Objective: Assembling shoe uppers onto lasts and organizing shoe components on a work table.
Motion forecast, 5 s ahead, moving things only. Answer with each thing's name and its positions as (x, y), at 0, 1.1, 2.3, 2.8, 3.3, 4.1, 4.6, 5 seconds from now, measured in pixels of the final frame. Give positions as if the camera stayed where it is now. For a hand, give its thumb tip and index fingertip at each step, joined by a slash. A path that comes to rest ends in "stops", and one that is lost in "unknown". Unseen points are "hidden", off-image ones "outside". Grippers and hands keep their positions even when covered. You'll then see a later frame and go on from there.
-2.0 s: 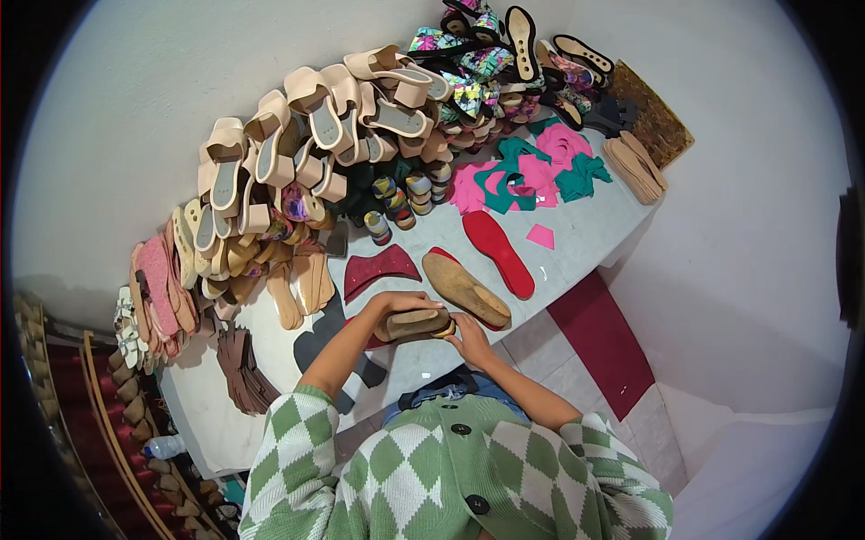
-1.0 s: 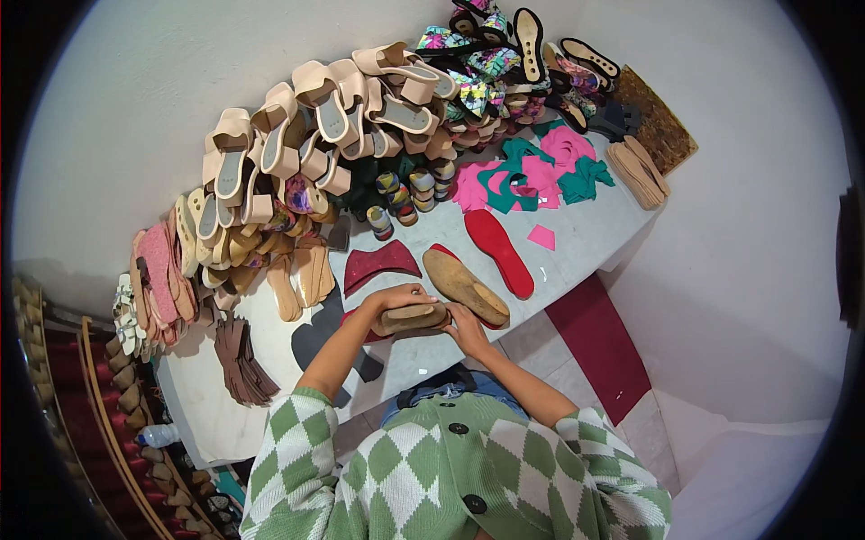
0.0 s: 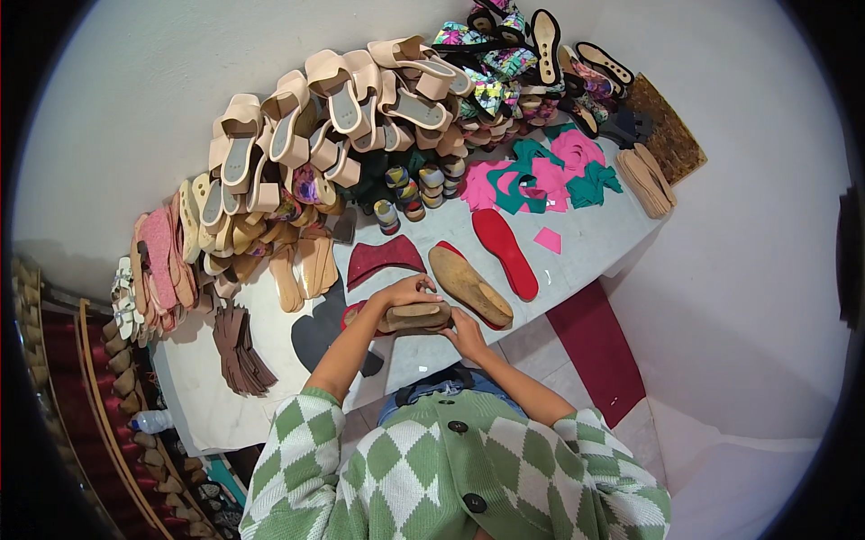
wooden shoe last: (412, 316) (413, 318) (394, 321) (393, 321) (392, 316) (390, 318) (391, 319) (401, 316)
left hand: (438, 302)/(432, 291) (411, 294)/(415, 295) (400, 336)/(393, 302) (399, 337)/(391, 304) (369, 339)/(359, 301) (350, 334)/(347, 306) (351, 330)/(346, 312) (353, 328)/(351, 309)
right hand: (446, 331)/(447, 309) (441, 337)/(447, 299) (421, 334)/(407, 311) (421, 335)/(406, 311) (417, 330)/(403, 304) (415, 332)/(401, 306) (420, 330)/(399, 304) (435, 327)/(411, 300)

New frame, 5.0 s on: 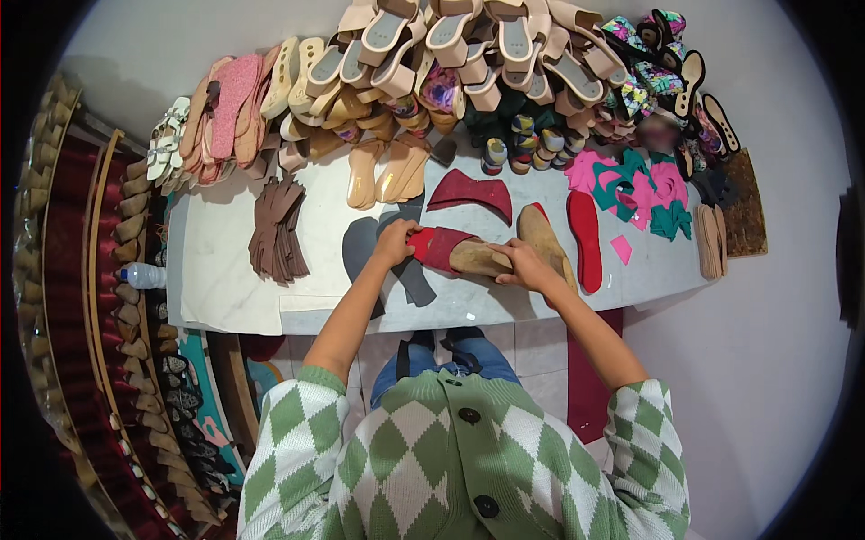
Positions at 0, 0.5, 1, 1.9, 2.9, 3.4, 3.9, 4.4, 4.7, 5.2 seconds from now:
red sandal with maroon strap: (447, 252) (458, 258) (455, 259) (460, 256) (464, 257) (438, 260) (310, 351) (214, 376) (153, 361) (108, 356)
wooden shoe last: (474, 258) (534, 248) (586, 237) stops
left hand: (412, 250)/(419, 231) (410, 253)/(413, 235) (406, 252)/(405, 239) (421, 253)/(408, 238) (421, 254)/(406, 239) (377, 266)/(376, 260) (271, 375)/(274, 369) (192, 391)/(192, 388) (137, 374)/(137, 373) (95, 355)/(95, 354)
right hand: (503, 282)/(491, 247) (553, 286)/(562, 248) (583, 264)/(603, 242) (501, 275)/(510, 277) (509, 270)/(509, 276) (496, 258)/(498, 265) (352, 328)/(363, 331) (234, 371)/(250, 358) (167, 351)/(183, 346) (110, 366)/(123, 357)

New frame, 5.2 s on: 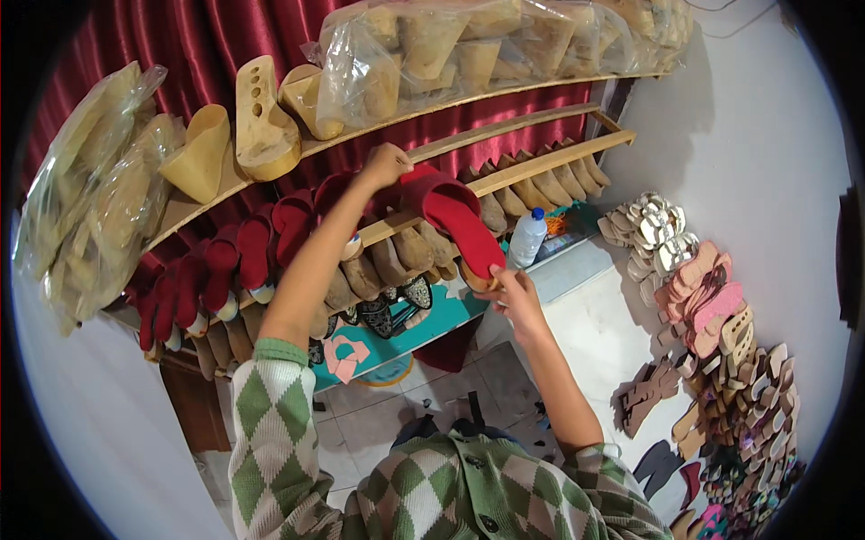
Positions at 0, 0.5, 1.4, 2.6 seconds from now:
red sandal with maroon strap: (456, 220) (416, 195) (396, 197) (388, 197)
left hand: (411, 170)/(408, 167) (361, 171)/(361, 169) (352, 173)/(352, 172) (376, 153)/(374, 153)
right hand: (496, 264)/(500, 276) (430, 227)/(433, 241) (411, 218)/(416, 235) (395, 244)/(411, 226)

